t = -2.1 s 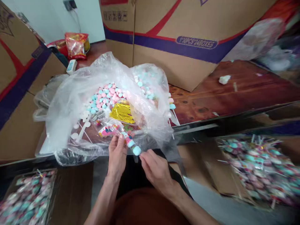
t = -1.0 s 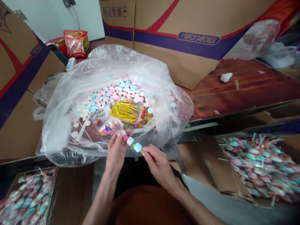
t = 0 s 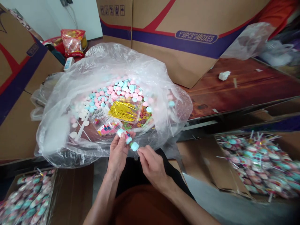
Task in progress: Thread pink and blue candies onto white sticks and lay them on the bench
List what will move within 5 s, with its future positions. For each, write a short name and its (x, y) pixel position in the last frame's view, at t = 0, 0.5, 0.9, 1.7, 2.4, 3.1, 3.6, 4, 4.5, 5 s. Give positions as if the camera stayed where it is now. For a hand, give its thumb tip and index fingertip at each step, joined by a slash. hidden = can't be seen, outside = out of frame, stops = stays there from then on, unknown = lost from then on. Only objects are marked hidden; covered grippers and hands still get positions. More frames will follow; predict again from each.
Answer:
pink and blue candy skewer: (128, 140) (129, 140) (129, 141) (127, 141) (125, 134) (115, 132) (113, 129) (107, 131) (97, 130) (99, 127)
printed clear candy wrapper: (124, 136) (124, 135) (122, 135) (121, 136) (126, 135) (119, 137) (118, 134) (108, 132) (96, 129) (99, 126)
left hand: (125, 133)/(126, 134) (125, 134)/(126, 133) (118, 130)/(125, 133) (115, 131)/(123, 130) (129, 137)/(133, 138) (120, 135)/(124, 134) (125, 139)/(130, 138) (117, 141)/(122, 139) (100, 141)/(104, 146) (101, 138)/(103, 143)
right hand: (141, 152)/(137, 155) (141, 152)/(135, 155) (140, 149)/(140, 156) (139, 149)/(138, 156) (136, 146)/(133, 149) (135, 150)/(139, 160) (130, 149)/(133, 159) (120, 140)/(125, 154) (117, 110)/(117, 112) (117, 107)/(116, 108)

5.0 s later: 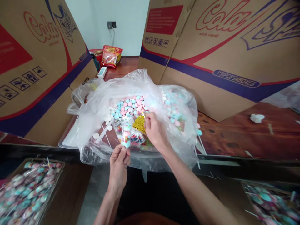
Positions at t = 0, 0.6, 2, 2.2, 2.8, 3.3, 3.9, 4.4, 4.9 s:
pink and blue candy skewer: (127, 134) (145, 137) (149, 140) (147, 141) (183, 163) (227, 179) hidden hidden hidden
printed clear candy wrapper: (127, 133) (146, 136) (149, 139) (147, 140) (183, 162) (226, 177) hidden hidden hidden
gold twist tie: (144, 114) (140, 151) (148, 154) (146, 155) (179, 172) hidden hidden hidden hidden
printed clear candy wrapper: hidden hidden hidden hidden hidden hidden (121, 131) (151, 148) (167, 164)
left hand: (127, 147)/(126, 152) (142, 153)/(141, 154) (147, 155)/(142, 155) (145, 158)/(142, 157) (165, 165)/(158, 171) (221, 203)/(216, 194) (121, 130)/(120, 128) (153, 155)/(145, 145) (166, 158)/(162, 160)
right hand: (147, 120)/(144, 120) (145, 151)/(147, 158) (158, 161)/(147, 157) (155, 162)/(147, 159) (203, 181)/(194, 183) (254, 215)/(237, 209) (231, 178)/(226, 175) (157, 155)/(155, 158) (176, 165)/(184, 182)

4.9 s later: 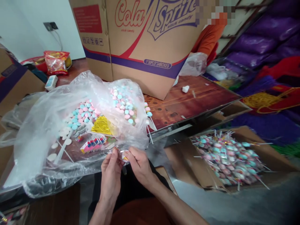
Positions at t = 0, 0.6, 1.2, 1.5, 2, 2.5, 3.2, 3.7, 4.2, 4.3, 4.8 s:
pink and blue candy skewer: (147, 109) (147, 109) (147, 109) (147, 109) (140, 132) (131, 146) (127, 153) (120, 153) (110, 149) (107, 149) (98, 145)
printed clear candy wrapper: (120, 154) (130, 151) (122, 146) (116, 146) (109, 143) (106, 143) (108, 147) (111, 148) (113, 150) (110, 150) (104, 149)
left hand: (116, 151)/(118, 152) (121, 149)/(120, 151) (117, 144)/(115, 147) (110, 142)/(110, 145) (102, 141)/(104, 143) (100, 143)/(101, 146) (102, 145)/(103, 146) (105, 146)/(107, 146) (114, 148)/(117, 149) (112, 148)/(115, 148) (109, 152)/(114, 152)
right hand: (127, 152)/(134, 163) (139, 146)/(146, 158) (152, 126)/(153, 137) (151, 118)/(151, 118) (154, 140)/(152, 143) (150, 154)/(145, 156) (143, 156)/(142, 162) (136, 158)/(134, 163) (125, 154)/(129, 161) (125, 156)/(130, 163) (116, 163)/(120, 171)

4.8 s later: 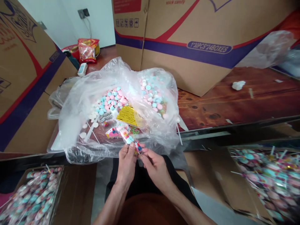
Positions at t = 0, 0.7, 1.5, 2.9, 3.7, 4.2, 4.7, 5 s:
pink and blue candy skewer: (125, 133) (91, 132) (102, 131) (130, 132) (125, 129) (123, 129) (137, 141) (155, 139)
printed clear candy wrapper: (128, 138) (94, 132) (104, 130) (131, 131) (126, 128) (123, 128) (134, 140) (146, 137)
gold twist tie: hidden hidden (124, 108) (132, 147) (127, 141) (127, 142) (129, 151) (158, 153)
left hand: (135, 142)/(138, 143) (103, 142)/(103, 150) (108, 140)/(108, 144) (129, 143)/(130, 146) (128, 142)/(126, 145) (125, 141)/(129, 141) (123, 152)/(129, 152) (158, 157)/(154, 152)
right hand: (141, 154)/(143, 163) (123, 123)/(123, 128) (126, 113)/(124, 114) (133, 144)/(131, 146) (135, 144)/(127, 143) (131, 145)/(127, 148) (135, 152)/(132, 159) (179, 162)/(163, 166)

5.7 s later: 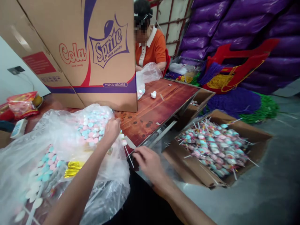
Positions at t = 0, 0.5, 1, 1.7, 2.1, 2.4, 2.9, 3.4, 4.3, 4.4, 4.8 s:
pink, white and blue candy skewer: (122, 137) (124, 136) (132, 137) (132, 137) (131, 137) (126, 136) stops
printed clear candy wrapper: hidden hidden hidden hidden hidden hidden (62, 197) (61, 211) (88, 206) (88, 209) (90, 201)
left hand: (119, 123)/(122, 125) (119, 124)/(121, 124) (125, 131)/(130, 131) (128, 132)/(130, 135) (126, 136)/(127, 132) (63, 187)/(70, 183) (60, 196)/(59, 195) (57, 218)/(61, 215) (78, 205)/(80, 210) (77, 203)/(82, 209) (81, 202)/(82, 204)
right hand: (136, 153)/(136, 155) (135, 148)/(132, 150) (143, 148)/(141, 154) (137, 146)/(137, 149) (136, 145)/(137, 145) (131, 144)/(135, 142) (87, 213)/(78, 216) (64, 212)/(66, 211) (98, 196)/(110, 208) (100, 195)/(112, 207) (104, 190)/(116, 201)

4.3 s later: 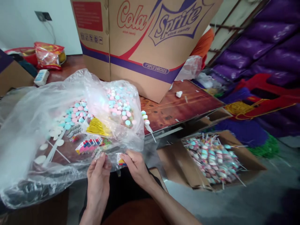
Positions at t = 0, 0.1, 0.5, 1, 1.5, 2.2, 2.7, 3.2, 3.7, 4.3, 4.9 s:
pink, white and blue candy skewer: (145, 117) (145, 117) (145, 117) (145, 117) (145, 117) (149, 116) (122, 150) (118, 158) (119, 156) (118, 160) (117, 158)
printed clear candy wrapper: (111, 157) (112, 159) (114, 154) (112, 157) (115, 152) (100, 150) (97, 148) (94, 152) (94, 150) (94, 154) (94, 151)
left hand: (105, 154)/(102, 159) (104, 152)/(104, 158) (107, 152)/(104, 155) (96, 153)/(102, 156) (107, 151)/(108, 157) (90, 146)/(93, 151) (86, 146)/(90, 150) (85, 146)/(89, 148) (84, 146)/(91, 148) (84, 148)/(91, 151) (84, 147)/(90, 153)
right hand: (122, 154)/(130, 165) (123, 153)/(132, 165) (128, 151)/(136, 162) (125, 152)/(135, 162) (127, 146)/(130, 160) (154, 128)/(152, 130) (140, 158)/(135, 161) (136, 161)/(135, 168) (136, 160)/(133, 167) (134, 164)/(134, 173) (132, 164)/(132, 171)

